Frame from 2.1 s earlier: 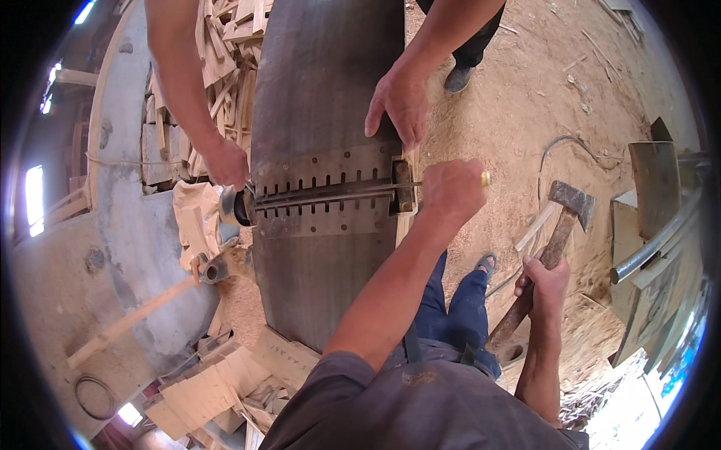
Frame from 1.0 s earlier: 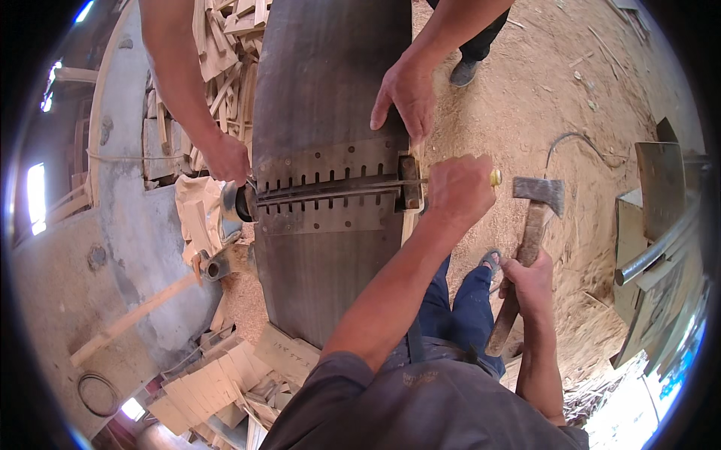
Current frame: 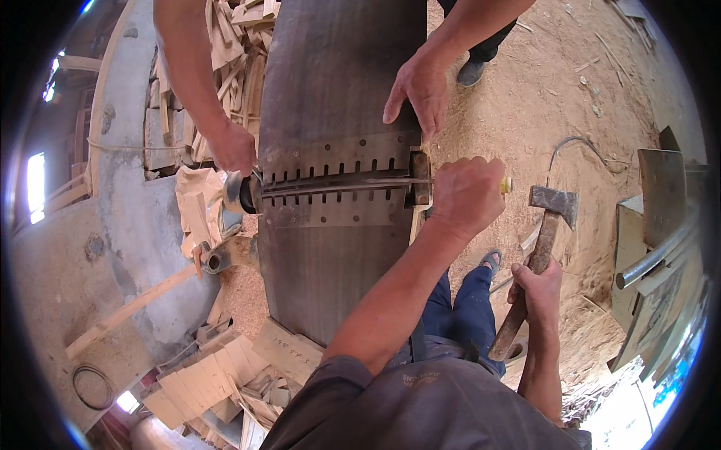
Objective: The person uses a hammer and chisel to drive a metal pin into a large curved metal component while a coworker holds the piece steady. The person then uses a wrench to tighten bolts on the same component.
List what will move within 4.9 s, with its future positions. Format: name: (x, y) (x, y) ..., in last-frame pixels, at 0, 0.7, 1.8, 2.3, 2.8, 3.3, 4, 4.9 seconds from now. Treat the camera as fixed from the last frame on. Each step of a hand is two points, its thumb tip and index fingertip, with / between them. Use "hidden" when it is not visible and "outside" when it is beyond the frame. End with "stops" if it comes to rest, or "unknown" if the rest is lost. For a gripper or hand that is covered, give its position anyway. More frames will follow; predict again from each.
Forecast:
hatchet-style hammer with wooden handle: (541, 254) (580, 262) (562, 255) (605, 298) (587, 278) (591, 277) (516, 251) (415, 273)
yellow-handled screwdriver used as a chisel: (433, 181) (418, 181) (413, 190) (402, 187) (412, 184) (422, 182) (397, 185) (330, 279)
left hand: (492, 184)/(490, 182) (483, 181)/(482, 178) (481, 190)/(473, 191) (478, 181)/(466, 186) (483, 187)/(476, 188) (489, 182)/(481, 180) (454, 179)/(448, 184) (349, 309)/(345, 289)
right hand: (515, 265)/(526, 264) (523, 266)/(533, 266) (523, 269)/(529, 272) (552, 275)/(563, 285) (544, 269)/(548, 277) (563, 260)/(568, 267) (495, 271)/(509, 260) (351, 306)/(356, 290)

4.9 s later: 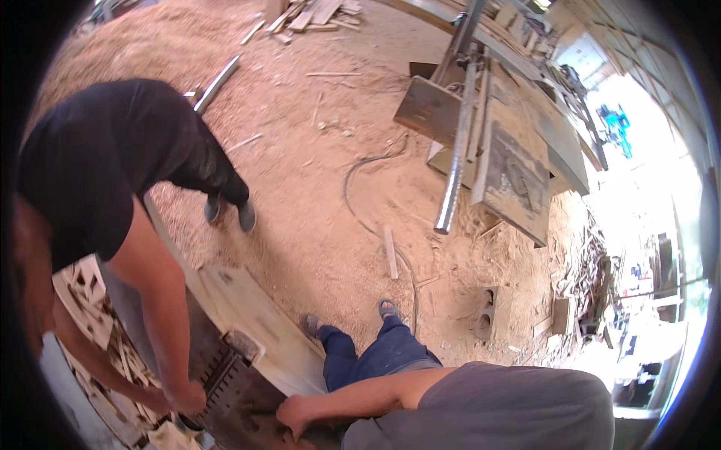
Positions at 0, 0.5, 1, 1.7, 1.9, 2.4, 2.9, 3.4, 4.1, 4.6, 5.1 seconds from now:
hatchet-style hammer with wooden handle: (295, 388) (291, 408) stops
yellow-handled screwdriver used as a chisel: (265, 426) (283, 449) stops
silver open-ended wrench: (182, 399) (182, 399) (182, 399) (182, 399) (182, 399) (182, 399) (182, 399) (158, 382) (244, 340) (240, 339) (209, 350)
left hand: (301, 433)/(289, 424) (332, 425)/(311, 429) (312, 435)/(303, 449) (194, 414)/(190, 433) (195, 411)/(192, 427) (193, 417)/(188, 427) (193, 412)/(187, 427) (192, 414)/(188, 425) stops
right hand: (299, 431)/(295, 420) (390, 335)/(386, 328) (379, 332)/(371, 326) (215, 363)/(212, 357) (197, 378)/(195, 374) (177, 390)/(178, 391) (180, 391)/(177, 391) (173, 399)/(178, 399) (252, 340)/(259, 337) (240, 335)/(251, 334) (214, 350)/(215, 351)

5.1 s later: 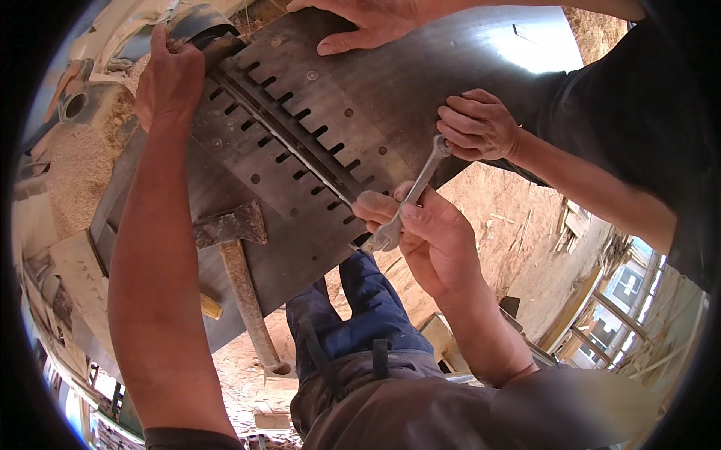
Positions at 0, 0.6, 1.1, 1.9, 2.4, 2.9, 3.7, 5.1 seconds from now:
silver open-ended wrench: (412, 196) (396, 225) (378, 210) (328, 166) (370, 189) (400, 210) (383, 217) (338, 175)
left hand: (182, 46)/(157, 28) (182, 46)/(161, 28) (184, 45)/(160, 27) (192, 39)/(154, 34) (197, 42)/(158, 35) (190, 39)/(156, 32) stops
right hand: (409, 205)/(397, 198) (410, 243)/(408, 232) (390, 226)/(390, 209) (344, 157)/(329, 154) (370, 191)/(387, 184) (408, 226)/(417, 223) (390, 240)/(387, 235) (355, 197)/(356, 201)

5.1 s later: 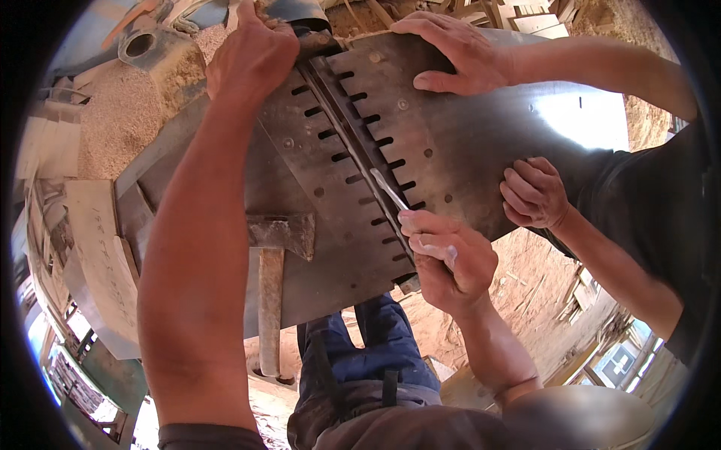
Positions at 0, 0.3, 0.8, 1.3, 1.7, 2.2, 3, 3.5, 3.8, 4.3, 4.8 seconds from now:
silver open-ended wrench: (410, 213) (399, 211) (405, 170) (454, 258) (421, 256) (434, 251) (387, 148) (352, 83) (344, 66) (313, 45) (350, 61)
left hand: (281, 23)/(243, 4) (288, 28)/(249, 11) (286, 30)/(250, 9) (283, 26)/(245, 6) (285, 27)/(244, 10) (285, 32)/(248, 15) (291, 32)/(252, 14) (290, 37)/(254, 16) (292, 35)/(258, 15) (289, 41)/(257, 23) (292, 37)/(259, 14)
right hand: (419, 239)/(423, 244) (408, 240)/(401, 237) (413, 173)/(396, 168) (461, 275)/(464, 281) (422, 285)/(420, 280) (444, 274)/(440, 275) (408, 154)/(398, 131) (372, 91)/(365, 64) (368, 67)/(353, 44) (334, 26)/(319, 1) (344, 55)/(336, 52)

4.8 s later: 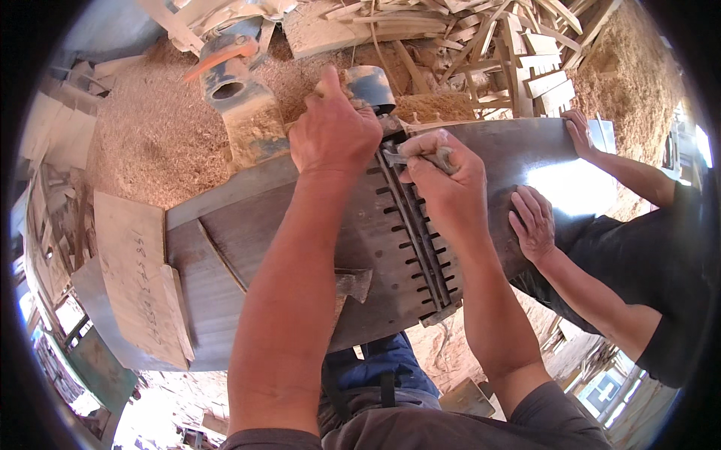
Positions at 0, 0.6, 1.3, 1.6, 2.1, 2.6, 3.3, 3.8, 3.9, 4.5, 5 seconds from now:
silver open-ended wrench: (419, 160) (439, 203) (439, 225) (411, 156) (415, 158) (424, 182) (417, 161) (411, 133) (408, 134) (407, 133) (393, 131)
left hand: (356, 107)/(324, 72) (352, 106)/(322, 74) (355, 106)/(325, 77) (360, 105)/(322, 70) (354, 105)/(322, 75) (356, 105)/(322, 75) (357, 104)/(320, 71) (357, 114)/(320, 74) (341, 152)/(309, 105) (277, 353)/(265, 340) (254, 325)/(256, 303)
right hand: (415, 152)/(409, 149) (437, 199)/(432, 193) (427, 222)/(430, 220) (409, 162)/(410, 150) (408, 174)/(410, 166) (413, 182)/(416, 179) (398, 156)/(407, 154) (392, 139)/(402, 135) (391, 138)/(400, 134) (391, 139)/(401, 127) (419, 141)/(422, 135)

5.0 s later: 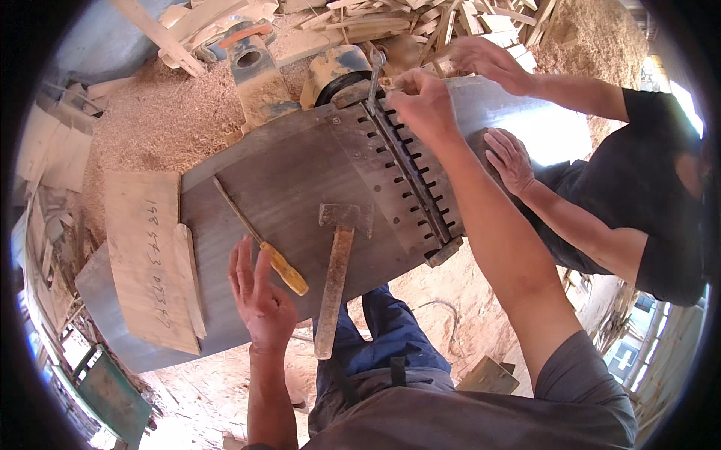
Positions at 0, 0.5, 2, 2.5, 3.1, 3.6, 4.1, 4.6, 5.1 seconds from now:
hatchet-style hammer with wooden handle: (337, 268) (337, 270) (390, 358) (404, 364) (470, 348) (468, 356) (476, 364) (501, 390) (481, 370)
yellow-handled screwdriver used as a chisel: (263, 243) (259, 253) (449, 287) (459, 270) (468, 263) stops
left hand: (265, 284)/(267, 252) (271, 272)/(276, 262) (449, 320)/(455, 315) (469, 304)/(466, 296) (484, 287)/(477, 282) (483, 296)/(482, 292) (483, 297)/(486, 292) (475, 298)/(483, 293) (477, 298)/(483, 292)
right hand: (393, 96)/(395, 93) (329, 290)/(343, 239) (379, 358)/(381, 358) (395, 359)/(397, 362) (462, 339)/(461, 341) (456, 348)/(463, 350) (459, 354)/(469, 355) (496, 375)/(505, 376) (466, 356)/(473, 358)

